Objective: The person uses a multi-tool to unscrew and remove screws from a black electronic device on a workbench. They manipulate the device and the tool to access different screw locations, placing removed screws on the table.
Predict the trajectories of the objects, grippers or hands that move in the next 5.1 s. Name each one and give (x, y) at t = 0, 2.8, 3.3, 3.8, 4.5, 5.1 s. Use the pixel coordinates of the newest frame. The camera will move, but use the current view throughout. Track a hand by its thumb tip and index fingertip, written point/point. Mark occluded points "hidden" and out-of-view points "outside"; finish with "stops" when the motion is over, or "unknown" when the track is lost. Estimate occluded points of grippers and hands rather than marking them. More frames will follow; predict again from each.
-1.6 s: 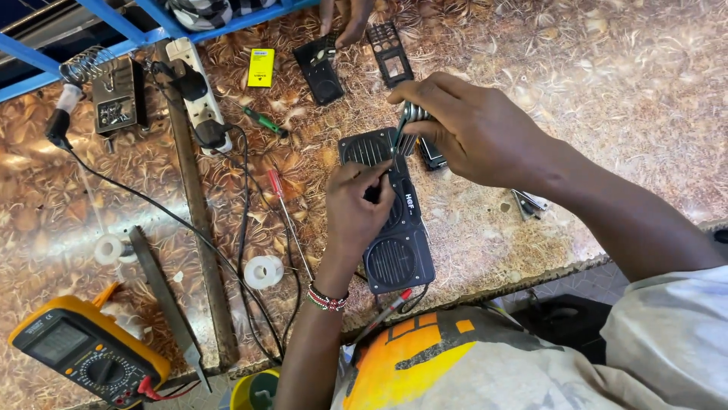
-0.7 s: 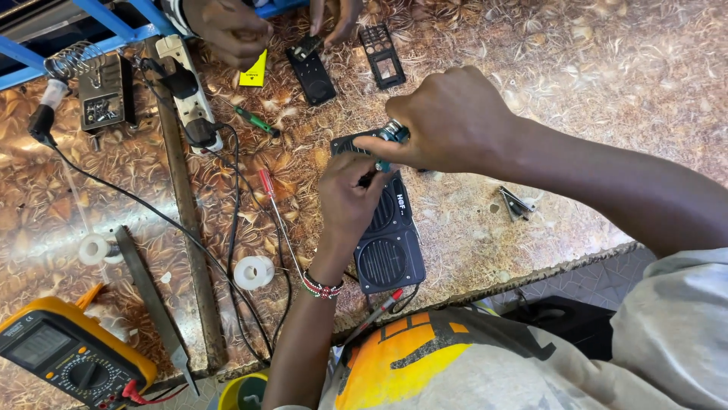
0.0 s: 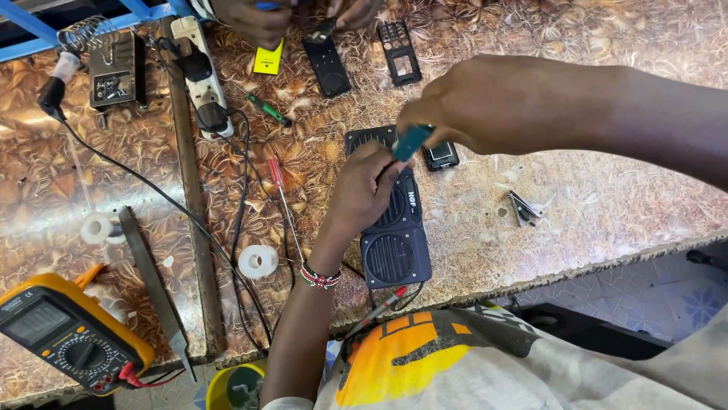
teal folding multi-tool: (411, 142) hidden hidden hidden (383, 142) (394, 131)
purple toothbrush: hidden hidden hidden hidden (483, 142) (402, 61)
tool drawer with metal handle: hidden (530, 255) (560, 254) hidden hidden hidden
right hand: (424, 152)/(426, 125) (531, 235)/(534, 231) (542, 235)/(540, 240) (549, 268)/(540, 271) (505, 158)/(503, 145) (415, 90)/(415, 87)

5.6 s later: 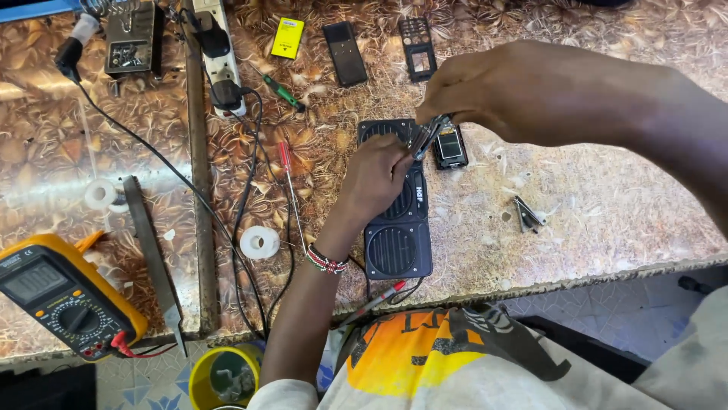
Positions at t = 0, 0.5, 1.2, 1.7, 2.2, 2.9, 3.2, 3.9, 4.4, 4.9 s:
teal folding multi-tool: (428, 136) (421, 127) (433, 178) (426, 182) (426, 184) (383, 209) (377, 195) (385, 170) (417, 113) (378, 117)
small screw: hidden hidden (352, 191) (347, 203) (348, 206) hidden hidden hidden hidden hidden
left hand: (409, 156)/(405, 166) (405, 152)/(409, 133) (338, 191)/(338, 152) (338, 192)/(352, 154) (343, 207)/(359, 161) (302, 185)/(334, 141) (299, 186)/(330, 142) (360, 179)/(350, 151) (364, 167)/(357, 152) (367, 167)/(359, 154)
right hand: (463, 124)/(418, 115) (413, 138)/(431, 110) (443, 177)/(453, 157) (433, 182)/(442, 162) (434, 177)/(441, 166) (355, 199)/(353, 190) (352, 193)/(353, 178) (365, 162)/(368, 162) (404, 112)/(408, 100) (372, 113)/(374, 100)

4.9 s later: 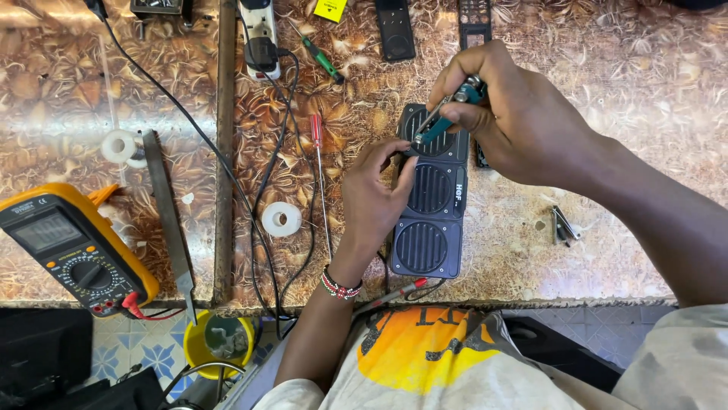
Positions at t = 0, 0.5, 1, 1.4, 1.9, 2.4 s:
teal folding multi-tool: (450, 110) (447, 116) (430, 122) (433, 118) (427, 111) (436, 114)
left hand: (414, 159)/(406, 143) (413, 160)/(406, 144) (426, 147)/(413, 145) (415, 142)/(415, 135) stops
right hand: (447, 105)/(446, 90) (446, 111)/(447, 90) (402, 113)/(456, 88) (436, 126)/(468, 105) (427, 116)/(465, 81) (434, 130)/(488, 100)

